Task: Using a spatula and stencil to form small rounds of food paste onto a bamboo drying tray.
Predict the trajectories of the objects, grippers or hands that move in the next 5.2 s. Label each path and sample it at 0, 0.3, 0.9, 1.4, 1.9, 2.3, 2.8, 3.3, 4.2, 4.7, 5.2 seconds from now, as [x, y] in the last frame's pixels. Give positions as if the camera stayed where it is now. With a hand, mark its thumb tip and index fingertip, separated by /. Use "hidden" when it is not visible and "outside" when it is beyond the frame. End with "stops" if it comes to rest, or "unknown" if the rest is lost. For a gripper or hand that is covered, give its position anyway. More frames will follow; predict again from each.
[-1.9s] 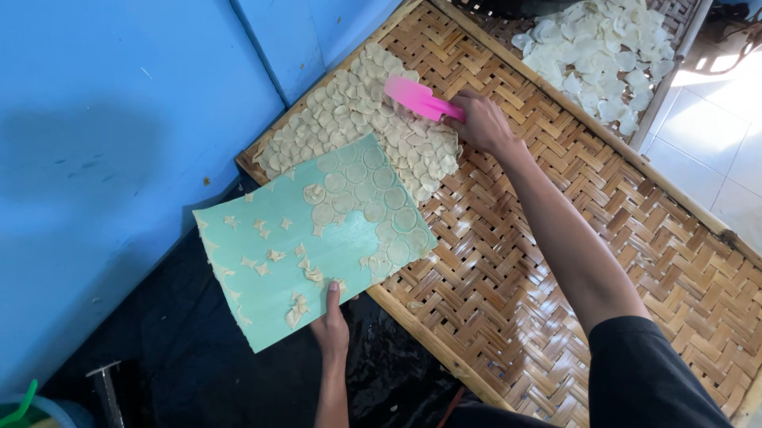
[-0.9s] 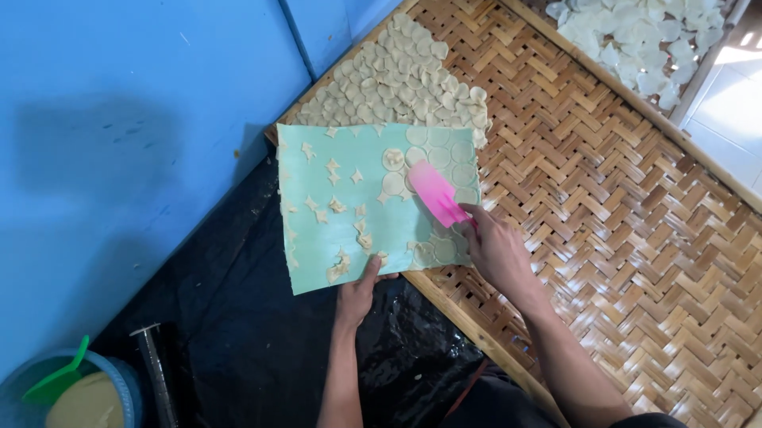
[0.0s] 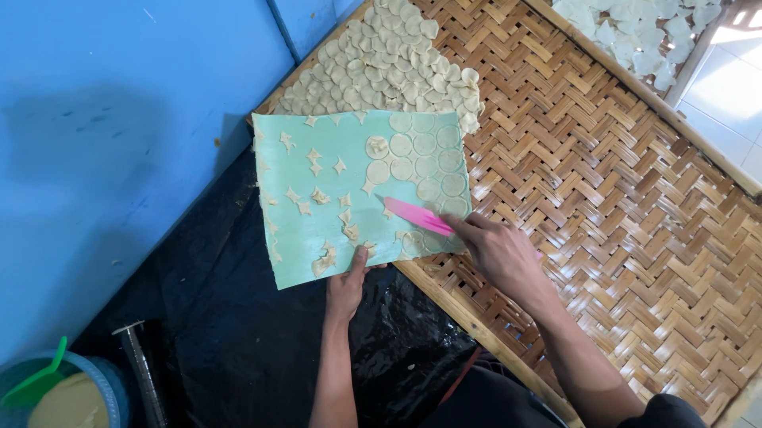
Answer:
small paste round: [377, 172] [377, 172] [377, 172] [377, 172] [377, 172] [377, 172] [377, 172] [373, 176] [436, 45] [436, 44] hidden
right hand: [462, 235]/[441, 211] [451, 229]/[438, 206] [429, 238]/[410, 216] [424, 252]/[407, 227] [455, 240]/[443, 212] [447, 220]/[435, 189] [443, 206]/[429, 179] [442, 205]/[427, 185] [479, 90]/[480, 75] [490, 82]/[480, 52] [473, 185]/[461, 165]

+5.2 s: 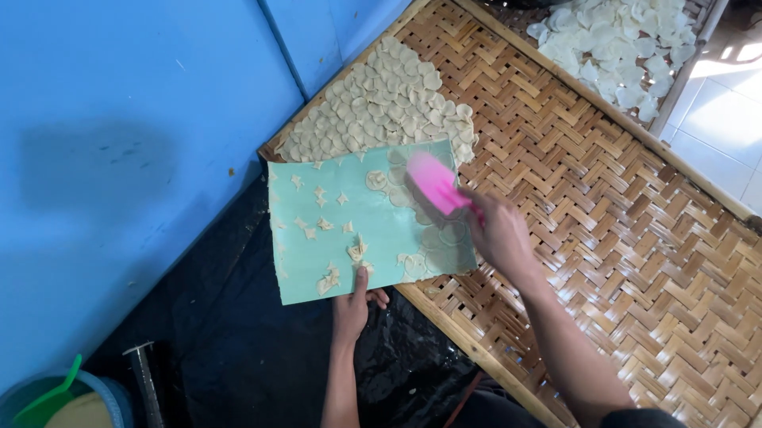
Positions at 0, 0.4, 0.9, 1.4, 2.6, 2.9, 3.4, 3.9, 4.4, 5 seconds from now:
small paste round: [400, 196] [400, 196] [400, 196] [400, 196] [402, 197] [402, 195] [393, 200] [389, 272] [388, 281] [391, 273]
right hand: [471, 209]/[460, 191] [471, 233]/[462, 211] [464, 226]/[456, 207] [468, 229]/[457, 210] [464, 229]/[455, 212] [458, 229]/[452, 212] [460, 234]/[448, 217] [462, 273]/[447, 266] [465, 278]/[450, 271] [465, 275]/[449, 264]

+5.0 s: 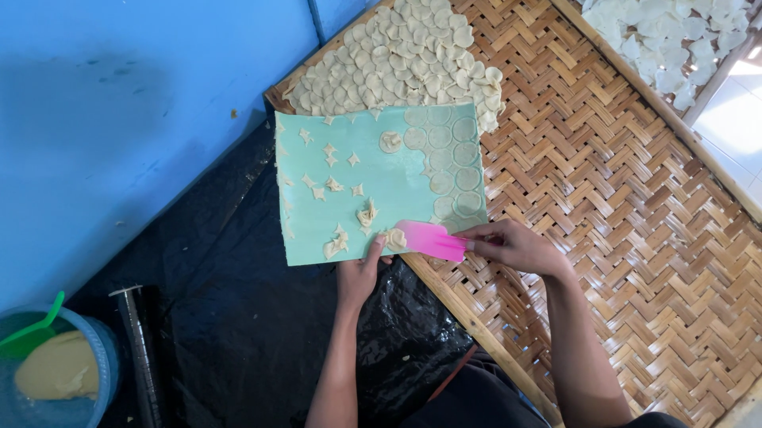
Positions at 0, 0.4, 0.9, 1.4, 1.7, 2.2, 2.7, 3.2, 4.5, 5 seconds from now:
small paste round: [395, 239] [397, 244] [398, 247] [418, 162] [470, 51] [473, 50] [468, 48] hidden hidden hidden
left hand: [379, 238]/[383, 234] [373, 234]/[379, 230] [365, 232]/[371, 223] [364, 231]/[371, 226] [365, 232]/[373, 228] [366, 227]/[377, 226] [370, 229]/[376, 226] [356, 228]/[359, 219] [380, 243]/[382, 237] [380, 243]/[380, 233]
right hand: [472, 248]/[456, 236] [478, 251]/[460, 240] [476, 253]/[460, 242] [485, 204]/[474, 186] [510, 99]/[513, 82] [510, 84]/[512, 74] [525, 95]/[514, 66] [452, 233]/[442, 210] [459, 191]/[455, 168] [446, 181]/[439, 157]

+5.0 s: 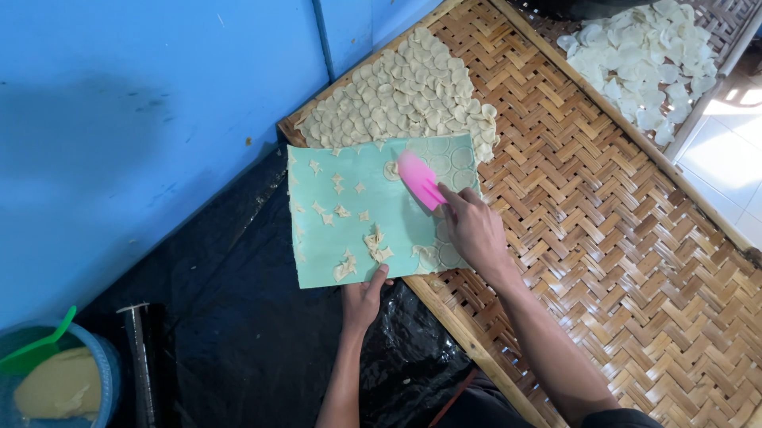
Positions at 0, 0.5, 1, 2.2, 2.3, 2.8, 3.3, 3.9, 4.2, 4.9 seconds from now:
small paste round: [392, 170] [392, 170] [392, 170] [392, 170] [392, 170] [392, 170] [418, 133] [475, 95] stops
right hand: [447, 206]/[440, 184] [441, 215]/[432, 193] [441, 209]/[433, 186] [455, 237]/[444, 224] [462, 225]/[455, 210] [448, 204]/[443, 187] [466, 184]/[459, 170] [514, 131]/[515, 121] [522, 129]/[520, 112] [525, 126]/[520, 111]

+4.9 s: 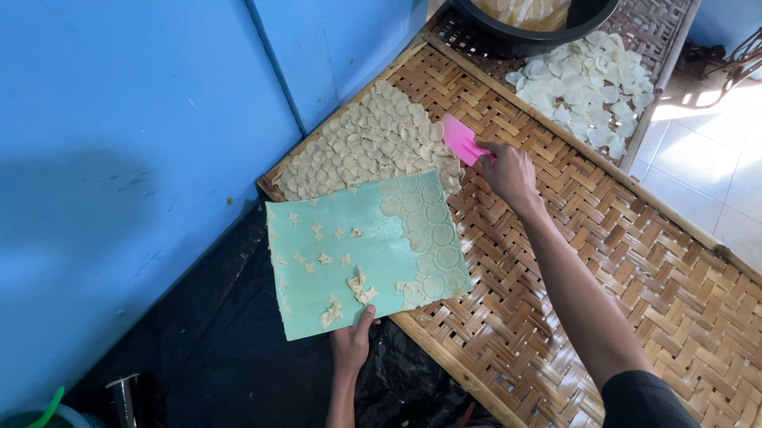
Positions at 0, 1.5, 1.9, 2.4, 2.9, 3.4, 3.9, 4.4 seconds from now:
small paste round: [391, 206] [391, 206] [391, 206] [390, 207] [437, 157] [449, 136] [447, 137] hidden
right hand: [484, 158]/[478, 144] [447, 229]/[444, 214] [447, 229]/[440, 215] [448, 232]/[435, 213] [473, 201]/[468, 185] [486, 166]/[485, 153] [502, 165]/[483, 147] [448, 216]/[441, 202]

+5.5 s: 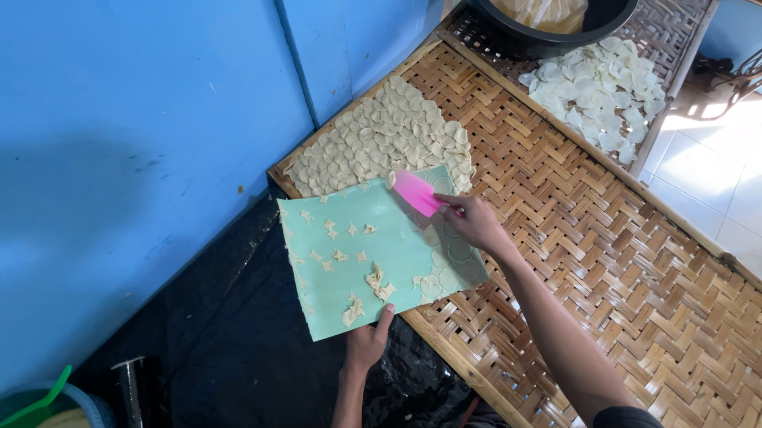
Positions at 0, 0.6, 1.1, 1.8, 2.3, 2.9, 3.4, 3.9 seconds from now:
small paste round: [392, 180] [474, 143] [473, 153] stops
right hand: [444, 210]/[436, 193] [511, 187]/[510, 172] [510, 191]/[509, 178] [517, 202]/[510, 184] [480, 236]/[475, 217] [462, 210]/[460, 198] [466, 204]/[457, 192] [465, 207]/[453, 193]

